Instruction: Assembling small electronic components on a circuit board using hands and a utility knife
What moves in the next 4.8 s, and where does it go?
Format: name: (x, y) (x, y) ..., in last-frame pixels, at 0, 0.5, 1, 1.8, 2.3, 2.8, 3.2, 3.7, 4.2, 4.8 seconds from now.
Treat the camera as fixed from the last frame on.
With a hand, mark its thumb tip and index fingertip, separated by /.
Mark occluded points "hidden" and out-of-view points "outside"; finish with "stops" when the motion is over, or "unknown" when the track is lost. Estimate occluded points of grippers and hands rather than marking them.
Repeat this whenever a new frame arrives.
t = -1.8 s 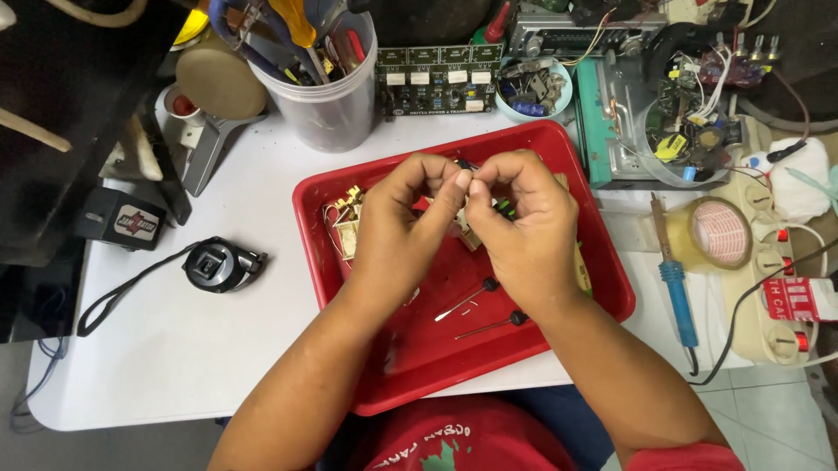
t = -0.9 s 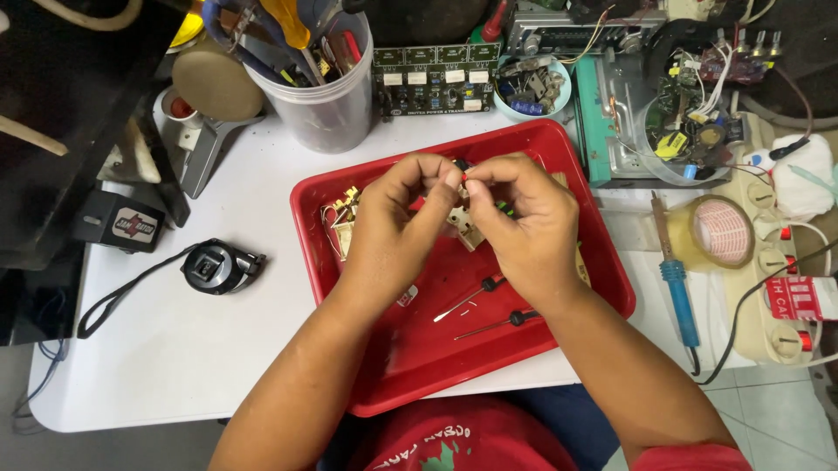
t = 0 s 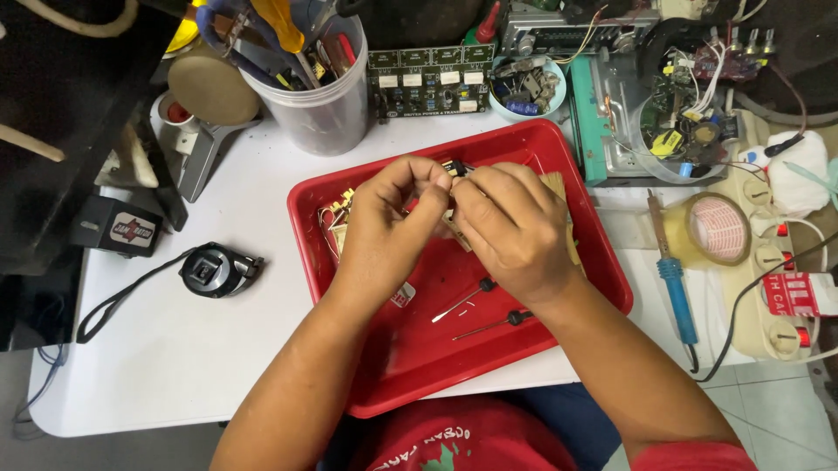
short thin red wire: (452, 184) (459, 180) (460, 183) (463, 187) (484, 248) (513, 304) (532, 347) (543, 354) (556, 361) (528, 383)
left hand: (445, 181)/(452, 186) (449, 176)/(454, 182) (455, 175)/(466, 187) (464, 182)/(464, 191) (481, 241)/(479, 243) (513, 309)/(508, 312) (526, 352)/(529, 331) (564, 394)/(606, 382) (554, 376)/(559, 360) (526, 380)/(526, 389)
right hand: (463, 184)/(453, 189) (465, 185)/(463, 178) (472, 179)/(465, 183) (470, 193)/(472, 189) (489, 251)/(492, 246) (519, 307)/(516, 304) (538, 363)/(528, 350) (572, 410)/(571, 398) (563, 367)/(561, 354) (527, 390)/(528, 384)

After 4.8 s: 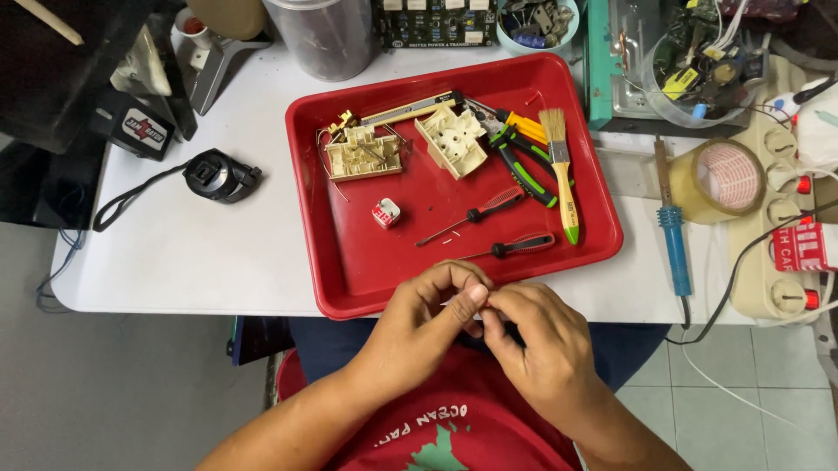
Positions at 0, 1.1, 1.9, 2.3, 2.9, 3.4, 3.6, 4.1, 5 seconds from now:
short thin red wire: (487, 298) (488, 276) (493, 269) (485, 269) (483, 267) (481, 266) (481, 270) (482, 267) (485, 274)
left hand: (484, 292)/(485, 303) (483, 287)/(478, 283) (489, 272)/(491, 268) (488, 273)/(487, 271) (473, 275)/(476, 267) (473, 273)/(475, 264) (474, 276)/(475, 268) (475, 277)/(472, 271) (475, 287)/(477, 275)
right hand: (487, 308)/(488, 300) (497, 285)/(496, 278) (501, 270)/(489, 267) (500, 272)/(490, 268) (493, 283)/(494, 258) (487, 280)/(490, 266) (485, 288)/(489, 273) (490, 275)/(492, 265) (495, 284)/(496, 273)

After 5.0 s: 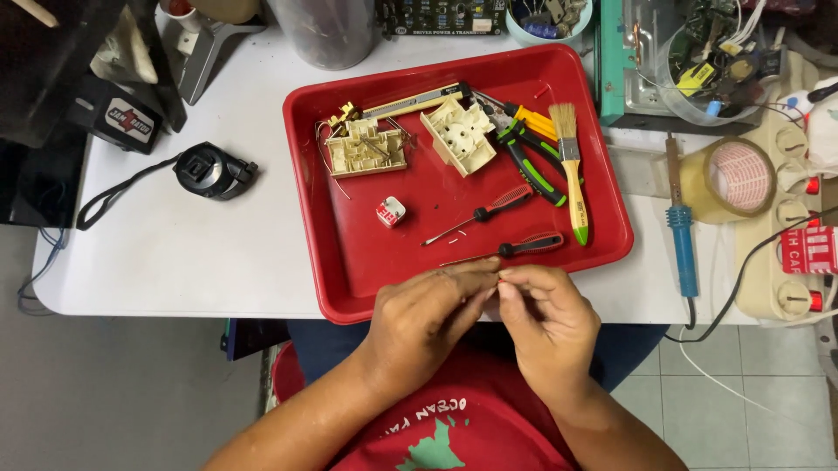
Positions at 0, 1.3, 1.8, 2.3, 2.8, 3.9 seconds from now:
white USB charger with red tape: (390, 211) (390, 211) (437, 129) (485, 37) (466, 43) (486, 54)
left hand: (490, 295)/(492, 283) (394, 244)/(369, 199) (445, 153)/(438, 120) (463, 25)/(495, 33) (472, 71)/(447, 37) (483, 91)/(481, 31)
right hand: (505, 288)/(507, 277) (584, 40)/(592, 49) outside/(640, 9) (505, 61)/(490, 4) (492, 85)/(490, 49) (515, 66)/(506, 42)

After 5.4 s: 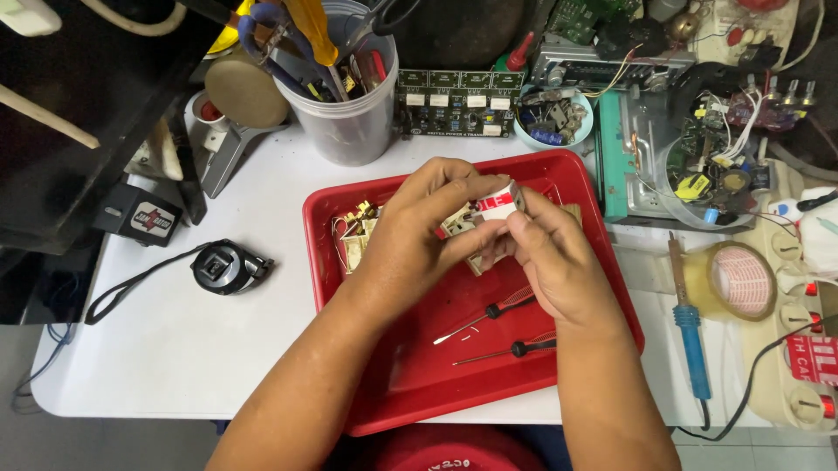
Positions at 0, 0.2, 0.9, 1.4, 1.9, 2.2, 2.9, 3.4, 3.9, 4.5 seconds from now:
left hand: (499, 225)/(502, 182) (500, 226)/(505, 180) (503, 232)/(503, 197) (504, 227)/(508, 182) (494, 214)/(497, 183) (493, 215)/(490, 188) (485, 211)/(497, 173) (485, 202)/(479, 189) (494, 215)/(493, 188) (482, 213)/(496, 161)
right hand: (513, 217)/(482, 205) (511, 210)/(488, 173) (536, 191)/(486, 234) (531, 194)/(501, 163) (529, 199)/(510, 176) (526, 201)/(513, 175) (505, 221)/(514, 166) (494, 219)/(515, 173) (496, 210)/(524, 170) (515, 213)/(522, 170)

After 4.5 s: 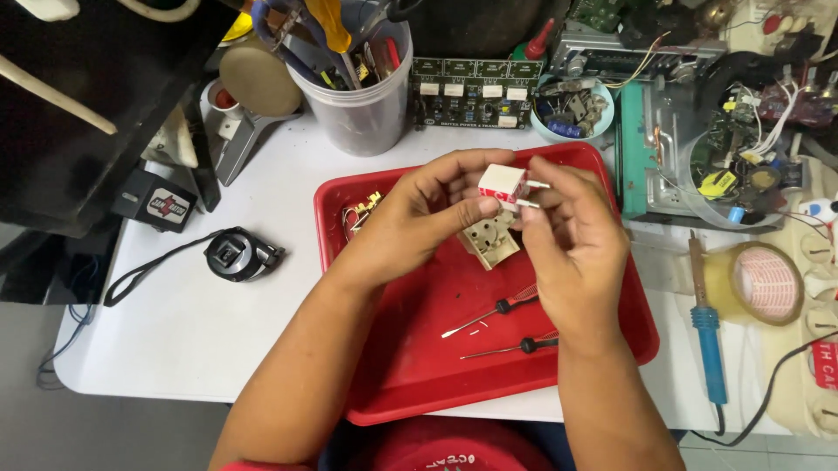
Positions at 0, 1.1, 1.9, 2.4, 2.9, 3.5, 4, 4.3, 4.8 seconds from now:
white USB charger with red tape: (503, 186) (505, 186) (501, 189) (502, 189) (503, 184) (520, 179) (515, 181) stops
left hand: (494, 206)/(510, 152) (484, 189)/(510, 157) (480, 182)/(516, 163) (480, 180)/(513, 156) (493, 207)/(512, 150) (488, 193)/(512, 152) (481, 186)/(508, 147) stops
right hand: (528, 207)/(536, 162) (505, 211)/(528, 174) (500, 215)/(545, 174) (500, 209)/(546, 175) (504, 204)/(540, 176) stops

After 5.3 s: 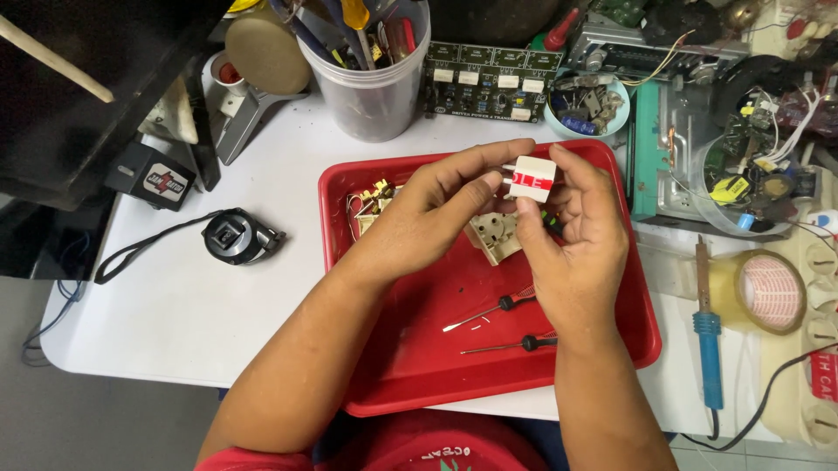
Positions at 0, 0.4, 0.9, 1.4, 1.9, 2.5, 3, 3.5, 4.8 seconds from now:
white USB charger with red tape: (532, 179) (529, 180) (529, 191) (529, 192) (528, 190) (519, 185) (521, 188) stops
left hand: (499, 180)/(530, 142) (515, 199)/(532, 147) (511, 186)/(532, 163) (508, 187)/(539, 167) (509, 184)/(539, 164) (502, 177)/(529, 165) (502, 175)/(543, 171) (505, 183)/(537, 177) (505, 189)/(541, 167)
right hand: (525, 203)/(555, 151) (520, 205)/(548, 154) (519, 199)/(541, 172) (520, 195)/(537, 165) (519, 194)/(540, 162) (509, 206)/(536, 167) (510, 203)/(538, 168) (511, 207)/(532, 179) (518, 204)/(529, 173)

